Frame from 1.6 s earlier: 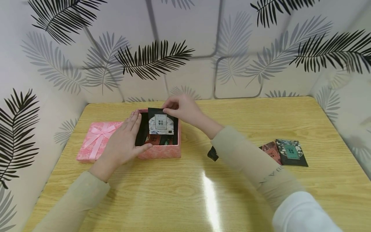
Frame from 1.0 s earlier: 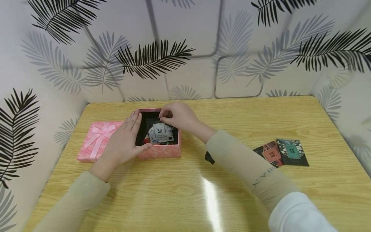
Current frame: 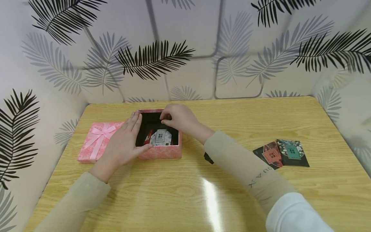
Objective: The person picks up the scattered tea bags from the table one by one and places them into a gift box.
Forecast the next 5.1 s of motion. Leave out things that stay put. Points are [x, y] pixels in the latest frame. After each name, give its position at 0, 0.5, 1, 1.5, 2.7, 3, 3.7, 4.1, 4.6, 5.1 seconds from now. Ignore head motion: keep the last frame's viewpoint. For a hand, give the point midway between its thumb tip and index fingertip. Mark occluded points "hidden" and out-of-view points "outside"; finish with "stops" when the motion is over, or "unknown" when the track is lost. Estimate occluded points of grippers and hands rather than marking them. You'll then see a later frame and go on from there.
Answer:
right hand: [165, 121] [166, 118] [177, 118] [201, 118] [257, 121] [272, 125] [283, 137] [286, 143] [286, 145] [284, 146]

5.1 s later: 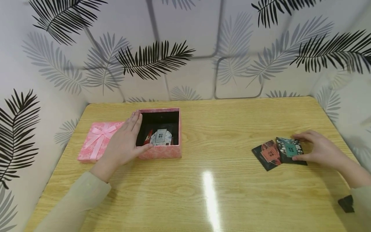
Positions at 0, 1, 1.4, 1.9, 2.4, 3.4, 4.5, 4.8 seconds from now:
black tea bag packet with green label: [292, 151] [293, 152] [291, 144] [270, 127] [237, 113] [183, 106] [162, 116] [160, 120]
right hand: [284, 146] [289, 138] [286, 129] [266, 113] [237, 101] [187, 94] [168, 106] [166, 108]

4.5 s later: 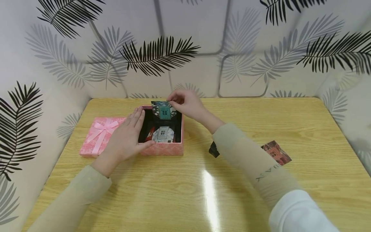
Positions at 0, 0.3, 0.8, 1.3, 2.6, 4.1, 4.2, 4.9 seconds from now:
black tea bag packet with green label: [165, 113] [163, 117] [163, 126] [163, 131] stops
right hand: [171, 103] [169, 105] [167, 114] [169, 116] [201, 112] [255, 124] [258, 125] [268, 136]

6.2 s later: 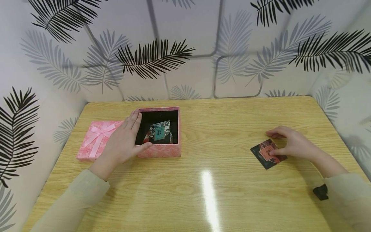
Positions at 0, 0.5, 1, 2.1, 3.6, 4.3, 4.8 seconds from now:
black tea bag packet with red label: [268, 154] [267, 151] [266, 149] [265, 145] [217, 109] [186, 102] [165, 111]
right hand: [262, 142] [262, 141] [261, 143] [262, 134] [220, 101] [190, 93] [172, 101]

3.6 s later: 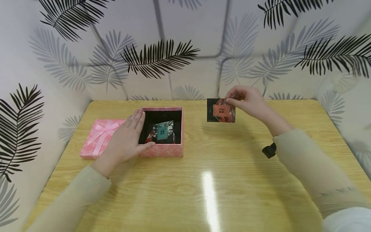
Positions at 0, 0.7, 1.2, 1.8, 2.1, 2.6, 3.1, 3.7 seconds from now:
black tea bag packet with red label: [221, 110] [190, 103] [169, 111] [162, 125] [162, 130] [164, 132] [167, 131] [169, 130]
right hand: [224, 102] [195, 94] [176, 101] [167, 115] stops

